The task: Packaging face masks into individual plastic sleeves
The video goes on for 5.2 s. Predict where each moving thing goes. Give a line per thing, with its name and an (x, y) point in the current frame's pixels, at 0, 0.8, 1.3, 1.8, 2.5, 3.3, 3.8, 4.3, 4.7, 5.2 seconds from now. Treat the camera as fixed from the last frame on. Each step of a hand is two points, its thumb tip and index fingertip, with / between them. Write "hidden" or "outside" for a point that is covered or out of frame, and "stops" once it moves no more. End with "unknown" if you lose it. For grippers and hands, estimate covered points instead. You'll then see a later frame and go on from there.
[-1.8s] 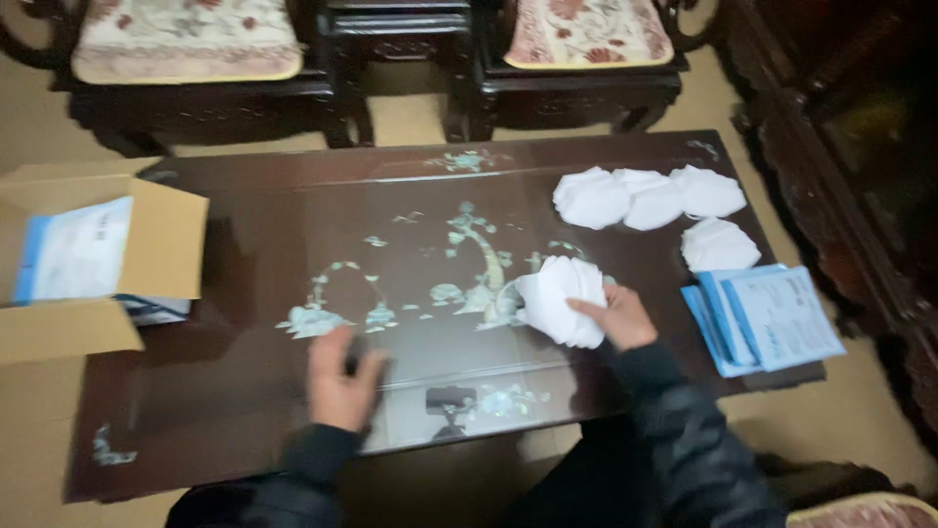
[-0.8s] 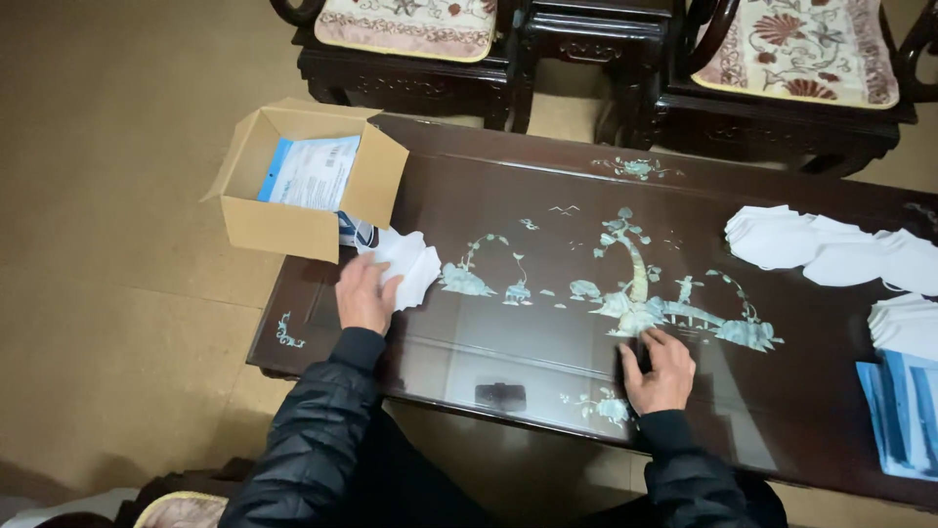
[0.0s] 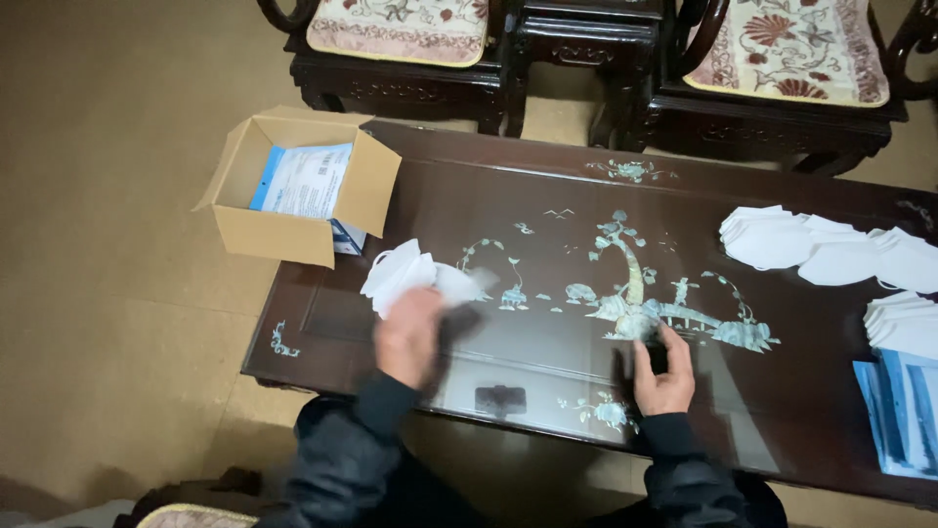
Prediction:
white folded face mask: (454, 286) (574, 308) (564, 331) (562, 328) (566, 331) (571, 336) (583, 356) (595, 342) hidden hidden
blue and clear plastic sleeve: (916, 408) (916, 408) (916, 408) outside outside (733, 364) (650, 343) (624, 349) stops
left hand: (432, 303)/(436, 294) (567, 330)/(563, 328) (522, 293)/(553, 307) (563, 325)/(557, 315) (560, 328)/(563, 321) (569, 329)/(566, 324) (577, 348)/(576, 344) (620, 342)/(600, 337) (616, 349)/(606, 344) (605, 342)/(598, 345)
right hand: (640, 344)/(659, 327) (577, 327)/(578, 332) (580, 332)/(588, 320) (913, 414)/outside outside (681, 359)/(690, 360) (619, 354)/(620, 361) (617, 349)/(635, 322) (617, 352)/(633, 321) (610, 353)/(625, 323)

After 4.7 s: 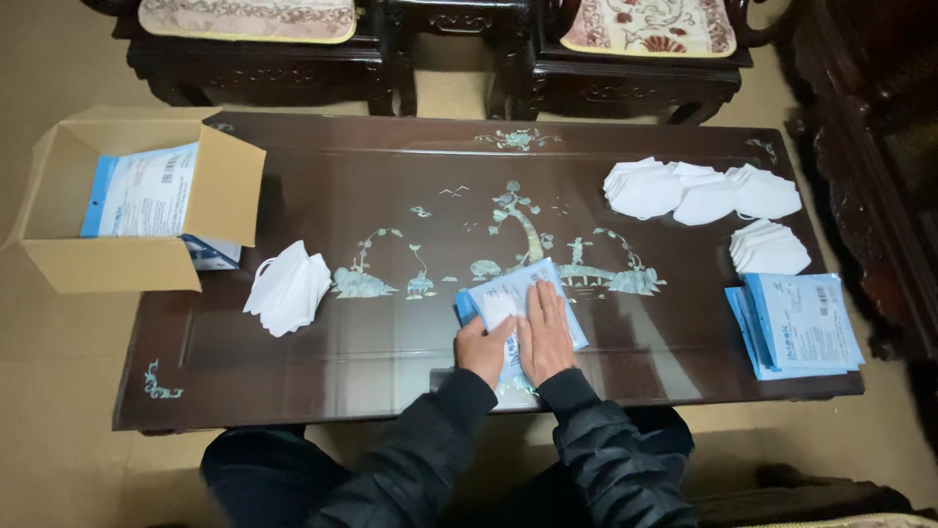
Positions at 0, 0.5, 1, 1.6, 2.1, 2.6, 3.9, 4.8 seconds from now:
stack of white face masks: (287, 287) (287, 287) (287, 287) (259, 275) (272, 279) (274, 278) (258, 287) (258, 287)
blue and clear plastic sleeve: (522, 317) (521, 318) (521, 318) (645, 310) stops
white folded face mask: hidden hidden hidden hidden (263, 276) (265, 273) (476, 282) (465, 305)
left hand: (519, 317)/(510, 314) (507, 313)/(504, 316) (466, 325)/(454, 313) (296, 292)/(281, 281) (262, 296)/(222, 275) (258, 295)/(243, 288) (467, 305)/(464, 304) (468, 291)/(460, 289)
right hand: (520, 320)/(530, 287) (515, 322)/(524, 291) (499, 325)/(517, 294) (630, 307)/(645, 291) (631, 307)/(646, 294) (630, 306)/(645, 291) (484, 305)/(490, 313) (487, 303)/(499, 292)

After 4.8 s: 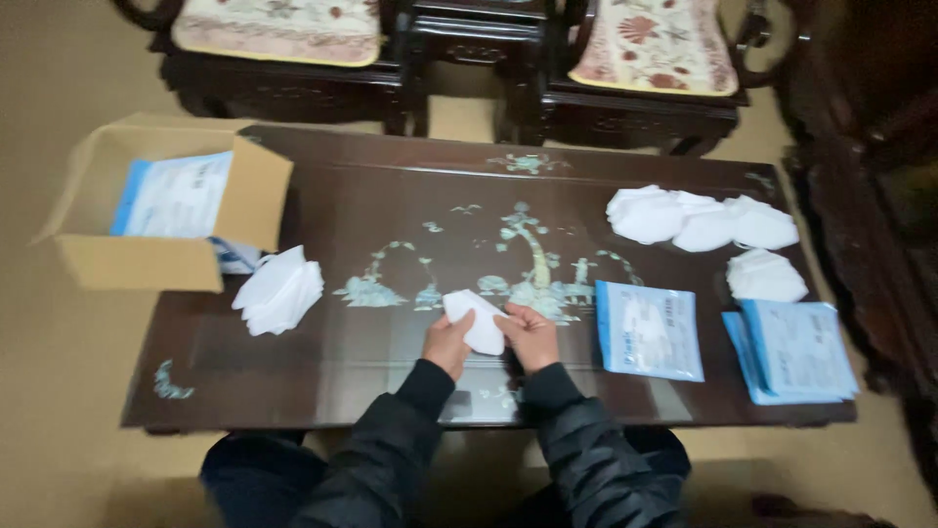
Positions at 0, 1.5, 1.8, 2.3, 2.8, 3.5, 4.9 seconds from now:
blue and clear plastic sleeve: (649, 330) (522, 329) (523, 330) (520, 331) (521, 330) (517, 332) (632, 319)
white folded face mask: (475, 320) (490, 335) hidden hidden hidden hidden hidden
left hand: (479, 306)/(470, 304) (483, 310)/(480, 321) (519, 323)/(504, 329) (506, 330)/(494, 342) (501, 330)/(487, 350) (438, 314)/(432, 303) (269, 301)/(239, 276)
right hand: (496, 319)/(507, 309) (526, 326)/(539, 301) (524, 332)/(537, 302) (518, 336)/(531, 304) (513, 340)/(521, 306) (501, 340)/(516, 308) (615, 321)/(626, 300)

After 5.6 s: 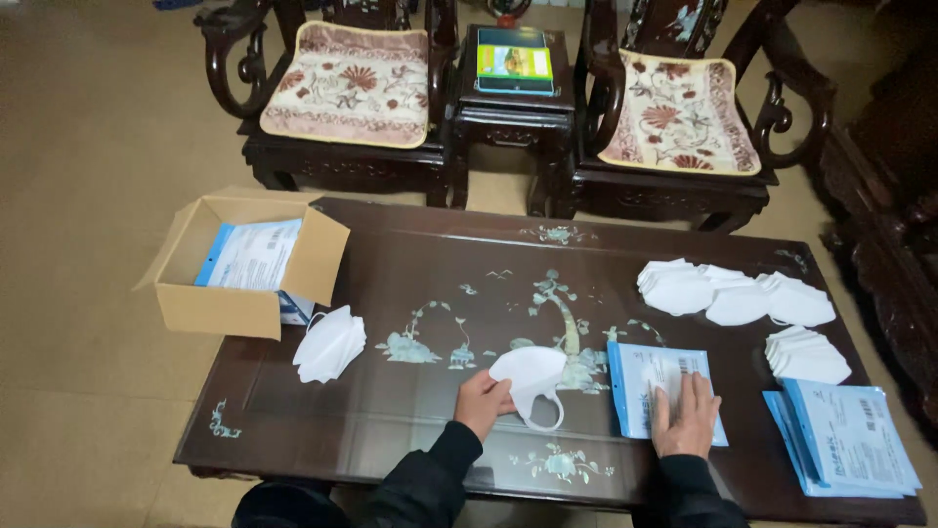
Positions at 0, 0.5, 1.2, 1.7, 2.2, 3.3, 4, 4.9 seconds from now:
blue and clear plastic sleeve: (665, 392) (663, 393) (663, 393) (663, 393) (664, 390) (549, 393) stops
white folded face mask: (528, 374) (516, 360) (516, 369) (503, 382) (507, 382) (512, 386) hidden hidden
left hand: (508, 383)/(509, 369) (509, 375)/(505, 377) (509, 385)/(510, 380) (506, 372)/(498, 369) (505, 374)/(501, 370) (500, 372)/(503, 377) (543, 390)/(530, 395) (531, 390)/(530, 400)
right hand: (660, 395)/(684, 376) (519, 377)/(534, 391) (528, 387)/(525, 385) (525, 383)/(533, 374) (615, 395)/(648, 379) (545, 388)/(571, 360) (548, 395)/(563, 362) (542, 399)/(548, 367)

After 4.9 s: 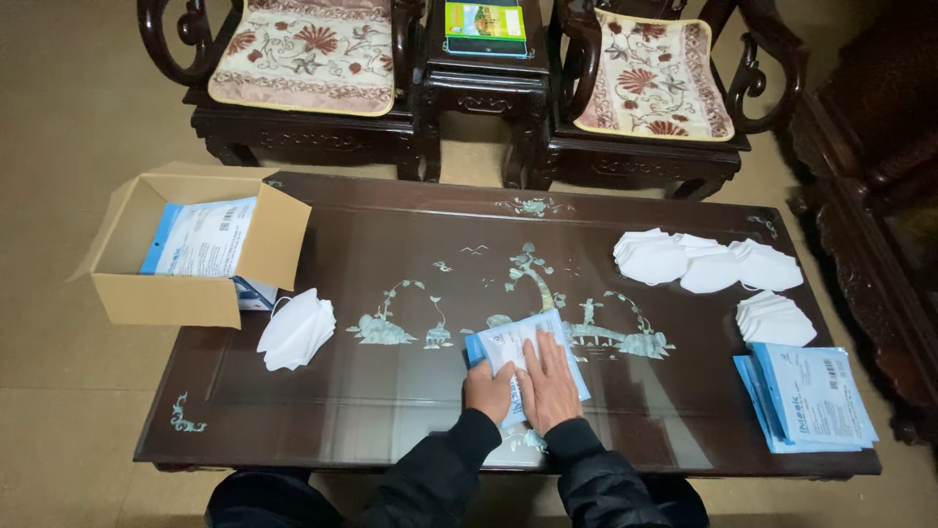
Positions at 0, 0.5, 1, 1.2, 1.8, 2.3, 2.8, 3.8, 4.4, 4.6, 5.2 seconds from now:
blue and clear plastic sleeve: (526, 365) (526, 366) (600, 355) (646, 359) stops
white folded face mask: hidden hidden hidden hidden (295, 320) (297, 315) (500, 343) (491, 331) (494, 341) (495, 362) (487, 360)
left hand: (509, 365)/(509, 374) (501, 360)/(482, 383) (439, 356)/(436, 350) (441, 355)/(440, 347) (288, 336)/(261, 325) (289, 336)/(266, 315) (483, 351)/(473, 362) (485, 350)/(483, 350) (487, 363)/(490, 358) (484, 365)/(488, 359) (484, 347)/(475, 347)
right hand: (520, 373)/(526, 340) (514, 373)/(525, 339) (588, 357)/(602, 332) (633, 359)/(647, 338) (631, 358)/(642, 348) (631, 359)/(642, 343) (627, 360)/(643, 340) (499, 352)/(501, 355) (510, 350)/(509, 355) (518, 339)/(506, 350) (516, 347)/(522, 340)

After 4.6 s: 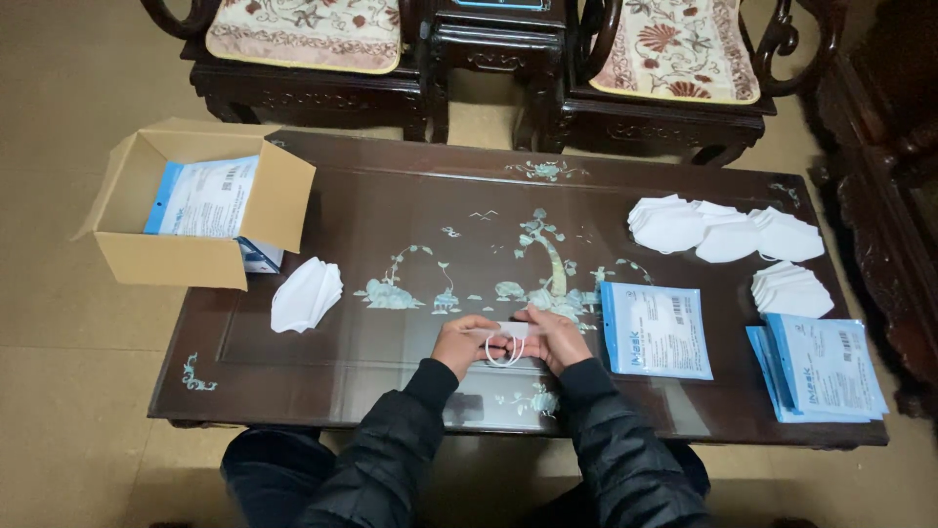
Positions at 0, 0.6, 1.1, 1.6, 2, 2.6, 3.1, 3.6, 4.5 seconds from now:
blue and clear plastic sleeve: (655, 330) (655, 330) (653, 328) (621, 321) (552, 325) (533, 336) (532, 334) (532, 336) (550, 331)
left hand: (491, 333)/(496, 327) (492, 315)/(482, 314) (495, 319)/(488, 315) (512, 327)/(508, 320) (496, 326)/(489, 326) (520, 303)/(515, 310) (524, 332)/(508, 336) (516, 331)/(514, 336) (452, 323)/(450, 318)
right hand: (526, 307)/(514, 318) (524, 315)/(530, 309) (609, 336)/(629, 324) (600, 335)/(604, 335) (521, 342)/(529, 344) (543, 330)/(554, 303) (533, 334)/(550, 303) (531, 336)/(543, 305) (534, 331)/(552, 303)

